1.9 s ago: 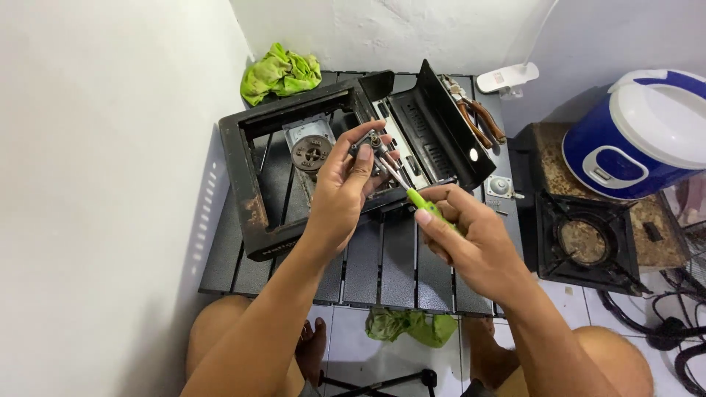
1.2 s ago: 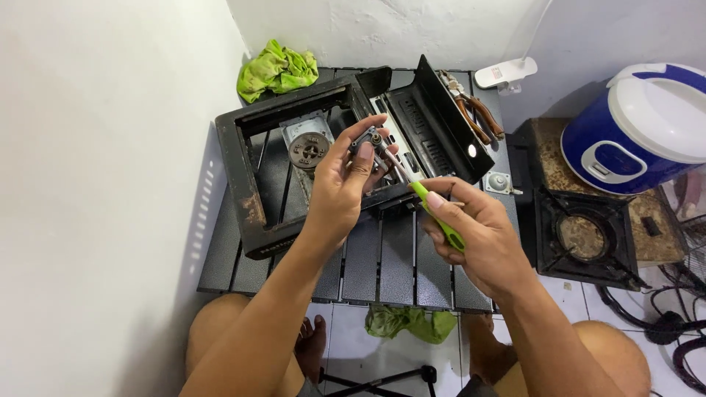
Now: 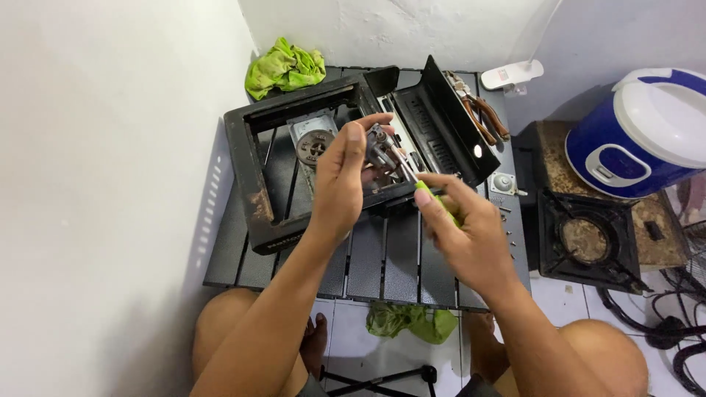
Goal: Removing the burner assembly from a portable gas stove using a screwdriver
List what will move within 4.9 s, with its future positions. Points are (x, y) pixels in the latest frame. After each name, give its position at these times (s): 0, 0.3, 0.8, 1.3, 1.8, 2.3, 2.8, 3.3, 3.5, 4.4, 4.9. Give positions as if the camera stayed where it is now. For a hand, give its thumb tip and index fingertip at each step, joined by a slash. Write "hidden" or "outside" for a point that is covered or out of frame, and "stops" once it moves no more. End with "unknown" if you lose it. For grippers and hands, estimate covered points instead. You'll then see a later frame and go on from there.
green-handled screwdriver: (424, 190) (413, 199) (402, 207) (398, 209) (402, 208) (408, 210) (397, 204) (406, 202) (407, 199) (405, 195) (409, 200)
metal gas valve assembly with copper tube: (378, 150) (366, 158) (357, 164) (355, 165) (360, 168) (365, 171) (358, 167) (365, 170) (365, 167) (359, 166) (364, 169)
left hand: (357, 129)/(386, 117) (356, 122)/(376, 120) (360, 118)/(369, 155) (342, 114)/(367, 163) (336, 126)/(370, 171) (340, 128)/(374, 175) (329, 130)/(371, 169) stops
right hand: (422, 197)/(410, 180) (421, 197)/(400, 187) (415, 202)/(387, 178) (408, 202)/(382, 180) (408, 206)/(389, 185) (405, 216)/(387, 196) (405, 200)/(408, 228) (406, 208)/(422, 212) (405, 202)/(424, 209) (402, 205)/(422, 206) (417, 192)/(429, 231)

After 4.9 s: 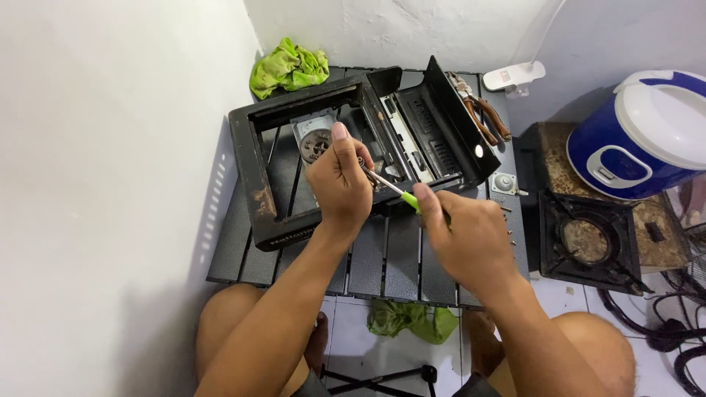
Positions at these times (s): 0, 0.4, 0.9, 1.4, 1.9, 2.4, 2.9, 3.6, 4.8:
green-handled screwdriver: (409, 200) (412, 199) (408, 196) (406, 194) (409, 193) (409, 194) (415, 198) (409, 193) (427, 180)
metal gas valve assembly with copper tube: (365, 169) (366, 169) (363, 166) (364, 165) (368, 168) (368, 168) (371, 169) (365, 165) (395, 173)
left hand: (336, 132)/(374, 171) (338, 132)/(374, 172) (338, 129)/(373, 167) (338, 129)/(373, 166) (343, 128)/(377, 168) (341, 130)/(376, 167) (346, 131)/(378, 171) (340, 124)/(374, 164) (380, 132)/(405, 160)
right hand: (418, 192)/(429, 231) (428, 181)/(433, 215) (402, 205)/(425, 199) (403, 199)/(427, 204) (417, 190)/(431, 213) (416, 190)/(434, 223) (430, 183)/(438, 224) (406, 199)/(429, 197) (403, 179)/(405, 175)

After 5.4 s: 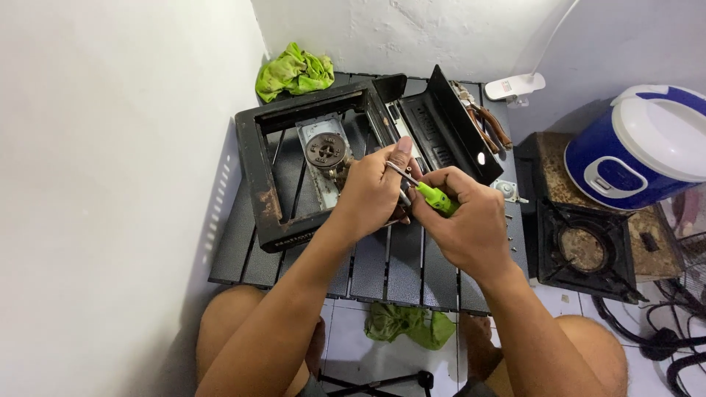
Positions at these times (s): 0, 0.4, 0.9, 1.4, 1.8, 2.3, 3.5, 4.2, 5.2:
green-handled screwdriver: (426, 191) (428, 187) (421, 208) (435, 194) (454, 228) (448, 252) (468, 206) (453, 213) (468, 201)
metal gas valve assembly with copper tube: (402, 196) (403, 201) (394, 209) (400, 200) (384, 185) (417, 227) (419, 188) (427, 183) (383, 181)
left hand: (410, 139)/(423, 184) (416, 152)/(433, 181) (410, 165)/(422, 192) (409, 153)/(414, 186) (380, 136)/(402, 168) (435, 181)/(440, 210) (400, 156)/(432, 160) (410, 162)/(432, 150) (355, 133)/(398, 168)
right hand: (414, 193)/(421, 190) (421, 196)/(425, 190) (413, 213)/(415, 202) (421, 205)/(421, 199) (453, 244)/(445, 236) (449, 268)/(450, 255) (441, 215)/(435, 206) (433, 221)/(432, 212) (444, 215)/(447, 198)

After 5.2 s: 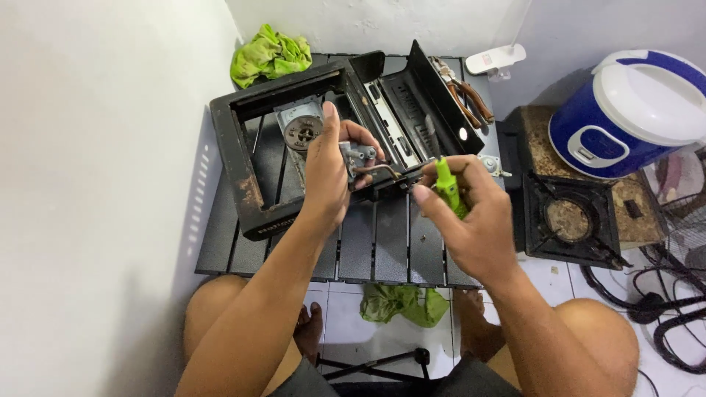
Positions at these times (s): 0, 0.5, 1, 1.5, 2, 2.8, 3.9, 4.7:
green-handled screwdriver: (443, 173) (405, 192) (400, 195) (401, 199) (403, 200) (403, 192) (408, 191) (413, 193)
left hand: (328, 111)/(375, 146) (333, 103)/(376, 146) (333, 104)/(375, 148) (354, 119)/(387, 166) (353, 123)/(384, 168) (342, 123)/(381, 169) (367, 136)/(386, 160) (364, 139)/(385, 164)
right hand: (420, 189)/(424, 172) (409, 209)/(406, 193) (404, 210)/(399, 195) (410, 207)/(396, 191) (403, 206)/(393, 192) (401, 195)/(425, 196) (415, 183)/(423, 220) (440, 173)/(446, 210)

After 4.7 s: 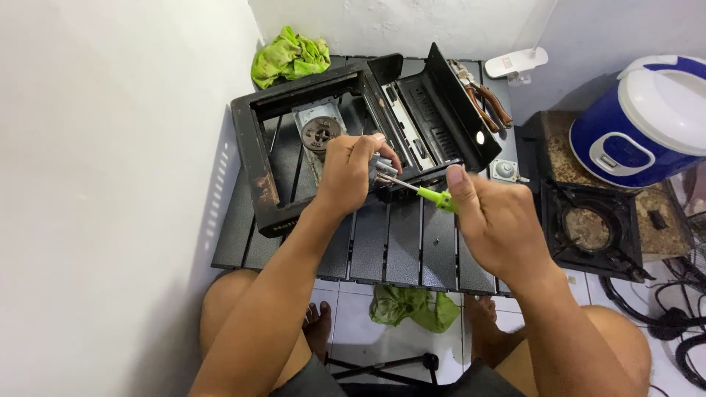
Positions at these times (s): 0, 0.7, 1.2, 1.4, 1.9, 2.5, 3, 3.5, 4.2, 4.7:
left hand: (379, 139)/(400, 165) (376, 139)/(401, 165) (376, 136)/(399, 163) (376, 136)/(399, 163) (377, 133)/(400, 165) (373, 128)/(398, 162) (374, 129)/(398, 163) (375, 130)/(397, 161) (372, 128)/(396, 159) (370, 123)/(397, 157)
right hand: (454, 175)/(460, 212) (443, 176)/(450, 218) (423, 192)/(451, 186) (436, 184)/(450, 208) (438, 185)/(453, 207) (430, 191)/(446, 199) (431, 191)/(447, 195) (430, 192)/(446, 199) (426, 196)/(447, 185) (431, 195)/(449, 185)

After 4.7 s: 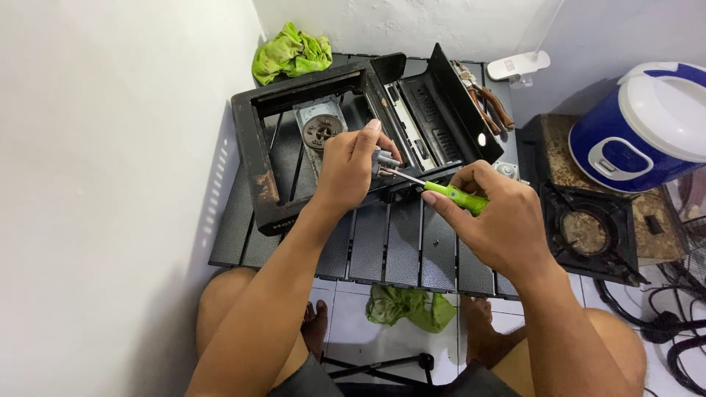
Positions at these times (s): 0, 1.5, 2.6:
green-handled screwdriver: (434, 189) (477, 243) (468, 253)
right hand: (433, 196)/(451, 186) (459, 245)/(455, 235) (440, 251)/(464, 263)

